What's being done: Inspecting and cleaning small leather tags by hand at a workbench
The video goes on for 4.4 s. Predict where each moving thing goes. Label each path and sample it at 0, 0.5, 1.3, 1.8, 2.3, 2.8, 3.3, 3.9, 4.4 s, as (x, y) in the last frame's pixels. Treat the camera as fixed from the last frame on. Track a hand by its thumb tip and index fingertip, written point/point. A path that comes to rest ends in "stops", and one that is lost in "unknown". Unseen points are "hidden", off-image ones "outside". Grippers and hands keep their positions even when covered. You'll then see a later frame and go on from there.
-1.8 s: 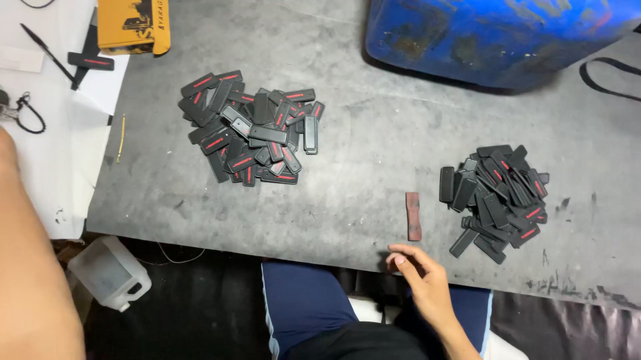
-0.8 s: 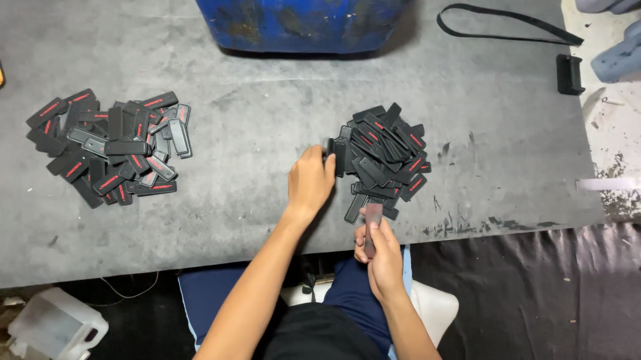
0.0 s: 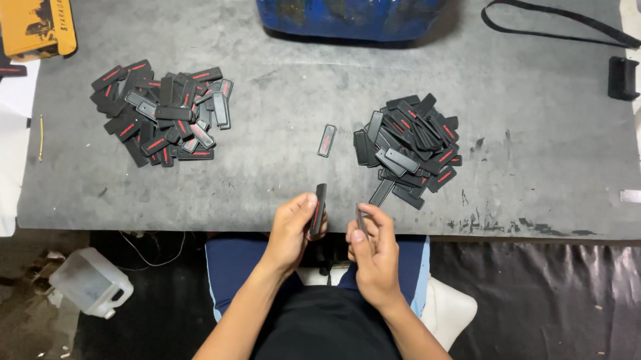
reddish-brown sandpaper strip: (362, 222) (315, 236) (294, 252) (291, 251) (289, 260) (293, 252) (301, 250) (297, 266) (292, 254)
black leather tag with red logo: (319, 209) (310, 230) (306, 233) (308, 235) (305, 238) (306, 240) (310, 237) (311, 243) (309, 233)
left hand: (315, 196)/(316, 220) (308, 206)/(318, 216) (301, 207)/(311, 226) (302, 209)/(309, 231) (302, 212)/(306, 236) (306, 211)/(309, 237) (310, 211)/(320, 228) (309, 215)/(317, 234) (306, 202)/(315, 223)
right hand: (355, 233)/(360, 208) (321, 245)/(317, 222) (304, 264)/(291, 246) (308, 264)/(291, 244) (306, 268)/(287, 254) (309, 269)/(294, 246) (309, 272)/(297, 247) (314, 290)/(296, 259) (308, 282)/(294, 251)

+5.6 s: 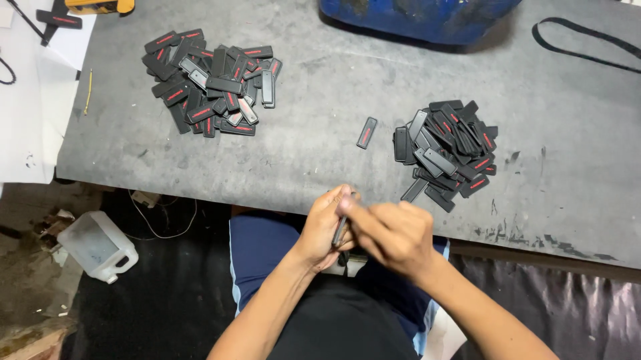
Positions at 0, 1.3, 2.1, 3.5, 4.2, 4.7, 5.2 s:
reddish-brown sandpaper strip: (351, 205) (346, 228) (361, 209) (363, 199) (372, 223) (367, 226) (370, 222)
black leather tag with red logo: (342, 224) (343, 214) (346, 224) (342, 216) (337, 220) (349, 215) (361, 222)
left hand: (348, 184)/(354, 207) (349, 187)/(354, 207) (345, 190)/(354, 211) (337, 188)/(348, 211) (333, 192)/(343, 206) (352, 213)/(357, 223) (367, 223)/(368, 232)
right hand: (360, 235)/(346, 205) (354, 257)/(339, 232) (374, 230)/(361, 204) (333, 223)/(359, 159) (363, 237)/(367, 194) (373, 239)/(370, 214) (378, 236)/(373, 212)

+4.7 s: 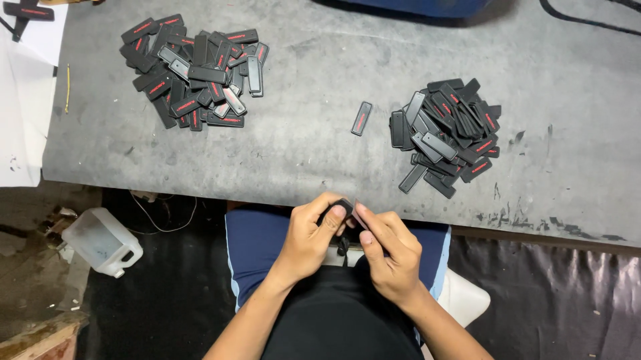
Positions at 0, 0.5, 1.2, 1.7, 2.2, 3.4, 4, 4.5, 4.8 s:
reddish-brown sandpaper strip: (360, 220) (363, 216) (360, 213) (353, 220) (365, 229) (345, 225) (384, 214) (372, 215) (370, 219)
black leather tag with red logo: (340, 209) (353, 215) (352, 216) (337, 206) (325, 207) (338, 229) (344, 233) (351, 241) (348, 240)
left hand: (343, 207)/(350, 217) (359, 217)/(361, 225) (357, 216)/(344, 232) (340, 205)/(341, 216) (321, 205)/(333, 217) (348, 225)/(341, 239) (339, 231)/(348, 239) (354, 232)/(356, 251) (346, 231)/(352, 249)
right hand: (366, 233)/(362, 207) (372, 229)/(366, 204) (370, 226)/(360, 201) (363, 232)/(355, 207) (375, 244)/(368, 218) (358, 243)/(347, 223) (360, 238)/(380, 172) (344, 257)/(360, 173) (339, 262)/(354, 173)

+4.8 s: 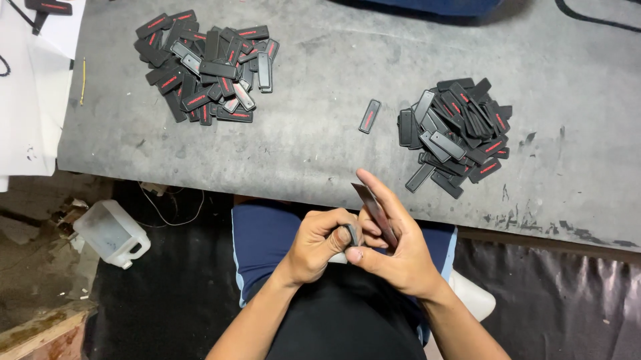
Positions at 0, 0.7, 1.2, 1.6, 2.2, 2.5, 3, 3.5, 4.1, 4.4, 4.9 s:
reddish-brown sandpaper strip: (375, 214) (395, 218) (403, 226) (341, 224) stops
black leather tag with red logo: (352, 235) (358, 239) (348, 204) (337, 195) (343, 200) (343, 199) (339, 203) (345, 206) stops
left hand: (350, 226)/(356, 244) (369, 245)/(368, 243) (337, 194)/(355, 205) (335, 175)/(338, 203) (345, 181)/(337, 210) (345, 180)/(358, 193) (341, 181)/(329, 204) (349, 186)/(357, 207) (347, 187)/(354, 204) (349, 185)/(350, 207) (347, 182)/(354, 200)
right hand: (342, 256)/(359, 168) (381, 232)/(386, 182) (369, 228)/(403, 195) (352, 240)/(346, 215) (345, 240)/(334, 220) (345, 234)/(335, 215) (346, 240)/(330, 222) (347, 240)/(333, 219) (348, 252)/(334, 227) stops

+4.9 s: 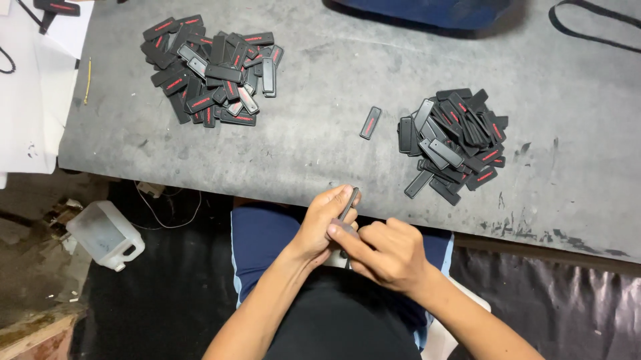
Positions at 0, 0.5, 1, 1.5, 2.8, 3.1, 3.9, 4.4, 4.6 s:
reddish-brown sandpaper strip: (342, 229) (342, 230) (361, 198) (356, 208) (352, 230) (402, 170) (404, 154) (366, 214) (361, 217)
black leather tag with red logo: (347, 209) (345, 207) (346, 219) (346, 220) (349, 213) (347, 212) (351, 226) (350, 206) (344, 206)
left hand: (349, 187)/(356, 205) (347, 184)/(356, 202) (351, 189)/(361, 204) (351, 189)/(359, 208) (350, 189)/(359, 206) (345, 184)/(355, 204) (349, 196)/(362, 214) (355, 205)/(354, 209) (354, 205)/(355, 211)
right hand: (352, 257)/(335, 231) (360, 247)/(342, 217) (369, 213)/(361, 188) (369, 231)/(354, 205) (366, 256)/(345, 223) (391, 174)/(388, 141) (380, 179)/(404, 136) (373, 230)/(366, 202) (372, 228)/(358, 202)

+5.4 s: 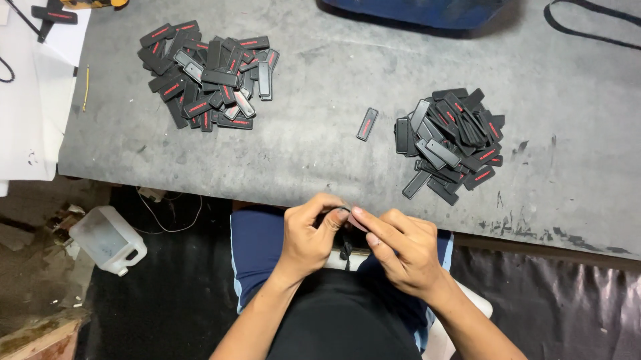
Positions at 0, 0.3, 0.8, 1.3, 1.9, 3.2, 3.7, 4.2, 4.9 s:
reddish-brown sandpaper strip: (358, 222) (358, 222) (357, 222) (346, 223) (365, 200) (374, 210) (362, 195) (376, 201) (362, 185)
black leather tag with red logo: (340, 210) (341, 213) (339, 210) (333, 205) (349, 238) (332, 224) (326, 207) (339, 201) (312, 176)
left hand: (344, 207)/(346, 216) (347, 212)/(347, 215) (346, 207)/(345, 214) (333, 200)/(338, 206) (363, 236)/(360, 238) (326, 197)/(341, 208) (313, 188)/(323, 195) (329, 195)/(334, 203) (295, 171)/(297, 174)
right hand: (371, 233)/(354, 211) (372, 233)/(359, 209) (371, 232)/(354, 209) (366, 238)/(348, 214) (353, 223)/(352, 174) (342, 239)/(365, 175) (339, 213)/(352, 162) (356, 209)/(371, 171) (351, 189)/(356, 165)

